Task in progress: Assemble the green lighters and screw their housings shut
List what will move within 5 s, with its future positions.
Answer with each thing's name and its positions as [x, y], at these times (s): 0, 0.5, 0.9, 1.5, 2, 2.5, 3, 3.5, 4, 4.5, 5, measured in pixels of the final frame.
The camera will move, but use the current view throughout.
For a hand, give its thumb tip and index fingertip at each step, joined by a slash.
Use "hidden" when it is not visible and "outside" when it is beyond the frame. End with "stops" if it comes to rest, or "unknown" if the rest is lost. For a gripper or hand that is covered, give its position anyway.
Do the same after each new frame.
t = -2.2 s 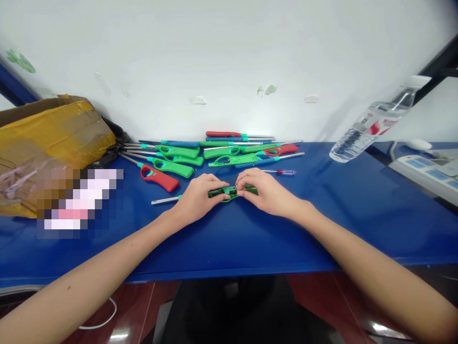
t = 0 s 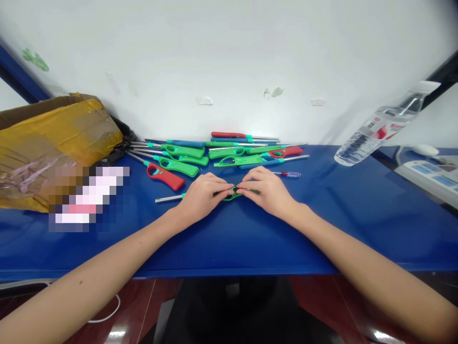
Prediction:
left hand: [234, 192]/[236, 190] [231, 192]/[231, 188] [232, 192]/[230, 191] [231, 192]/[232, 192] [230, 193]/[232, 194] [231, 193]/[231, 193] [226, 193]/[228, 185] [218, 191]/[221, 192] stops

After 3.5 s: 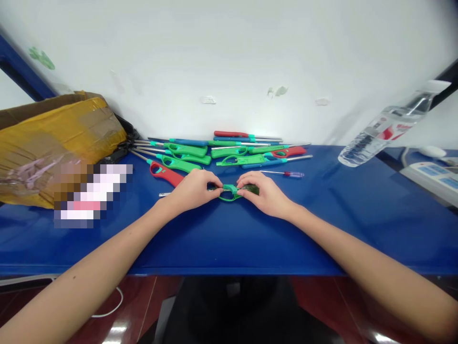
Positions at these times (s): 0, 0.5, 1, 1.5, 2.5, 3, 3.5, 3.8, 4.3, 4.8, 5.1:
left hand: [220, 190]/[223, 191] [220, 187]/[223, 190] [220, 190]/[224, 192] [220, 190]/[224, 191] [222, 193]/[230, 193] [222, 193]/[225, 197] [228, 208]/[228, 196] [230, 206]/[233, 192] [230, 206]/[234, 193] [231, 207]/[235, 194] [228, 206]/[226, 195]
right hand: [237, 192]/[238, 191] [238, 192]/[239, 191] [239, 191]/[239, 190] [240, 193]/[239, 194] [237, 195]/[234, 196] [239, 196]/[238, 191] [246, 193]/[242, 195] [246, 192]/[242, 195] [246, 191]/[242, 195] [250, 196]/[243, 197] [248, 198]/[242, 197]

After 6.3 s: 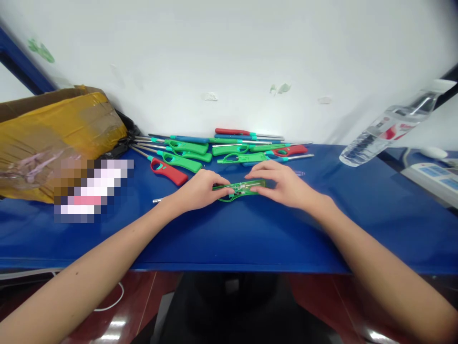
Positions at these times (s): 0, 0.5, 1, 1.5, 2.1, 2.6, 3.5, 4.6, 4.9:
left hand: [235, 192]/[232, 194] [232, 192]/[231, 193] [236, 189]/[238, 188] [235, 189]/[238, 190] [234, 199]/[240, 193] stops
right hand: [251, 190]/[244, 183] [250, 189]/[245, 188] [249, 189]/[245, 189] [248, 189]/[244, 190] [248, 189]/[243, 191] [250, 190]/[241, 191] [248, 192]/[241, 191] [252, 191]/[236, 192] [250, 190]/[236, 189]

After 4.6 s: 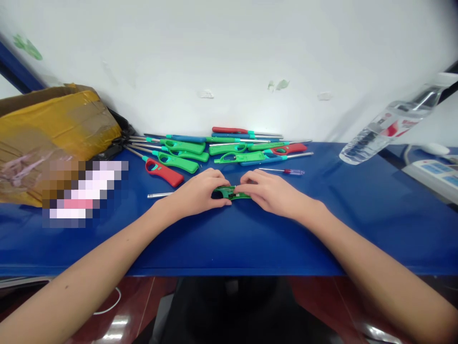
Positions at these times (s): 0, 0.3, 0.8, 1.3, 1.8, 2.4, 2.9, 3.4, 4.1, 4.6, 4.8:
left hand: [232, 203]/[232, 190] [232, 203]/[232, 191] [232, 204]/[232, 191] [232, 202]/[232, 190] [218, 201]/[222, 190] [216, 194]/[219, 186] [216, 194]/[216, 193] [218, 195]/[219, 191] [224, 198]/[229, 188] stops
right hand: [251, 191]/[234, 193] [248, 191]/[234, 189] [246, 188]/[237, 188] [250, 192]/[247, 194] [250, 191]/[248, 193] [252, 188]/[251, 191] [251, 187]/[250, 190] [251, 187]/[250, 190] [250, 187]/[247, 187] [249, 189]/[244, 191] [249, 188]/[244, 188]

